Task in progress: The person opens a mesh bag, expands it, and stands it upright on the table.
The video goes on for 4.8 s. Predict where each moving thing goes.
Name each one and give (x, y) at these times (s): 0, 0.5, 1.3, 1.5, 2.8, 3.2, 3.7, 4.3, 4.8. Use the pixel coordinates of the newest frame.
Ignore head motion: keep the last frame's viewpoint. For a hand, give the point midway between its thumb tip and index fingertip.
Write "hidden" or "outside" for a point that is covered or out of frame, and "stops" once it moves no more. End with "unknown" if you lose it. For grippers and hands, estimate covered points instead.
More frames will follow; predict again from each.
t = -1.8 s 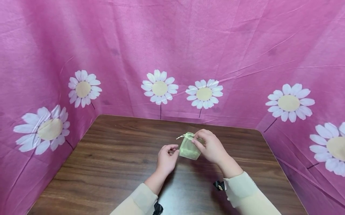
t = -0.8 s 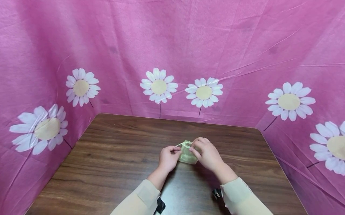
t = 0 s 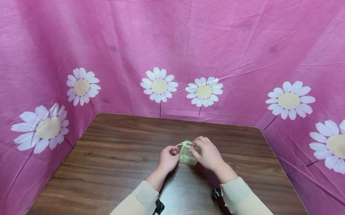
small green mesh drawstring bag: (188, 153) (188, 152) (187, 154) (186, 156) (183, 160) (183, 162) (183, 159) (182, 159) (186, 153)
left hand: (182, 154) (181, 155) (178, 155) (178, 156) (190, 161) (191, 163) (189, 162) (189, 164) (183, 152)

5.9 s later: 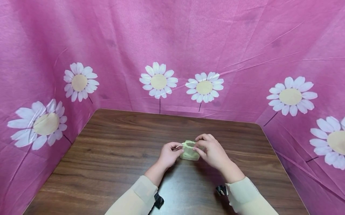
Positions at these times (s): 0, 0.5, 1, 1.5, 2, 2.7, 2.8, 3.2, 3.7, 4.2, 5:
small green mesh drawstring bag: (189, 150) (189, 153) (189, 154) (189, 155) (193, 144) (192, 142) (192, 143) (192, 143) (191, 143) (192, 145) (191, 151)
left hand: (187, 151) (187, 153) (187, 155) (185, 157) (190, 159) (192, 159) (192, 159) (190, 159) (191, 159) (185, 156) (186, 155)
right hand: (198, 151) (198, 154) (198, 156) (199, 158) (206, 140) (206, 138) (206, 139) (206, 138) (206, 140) (203, 142) (199, 149)

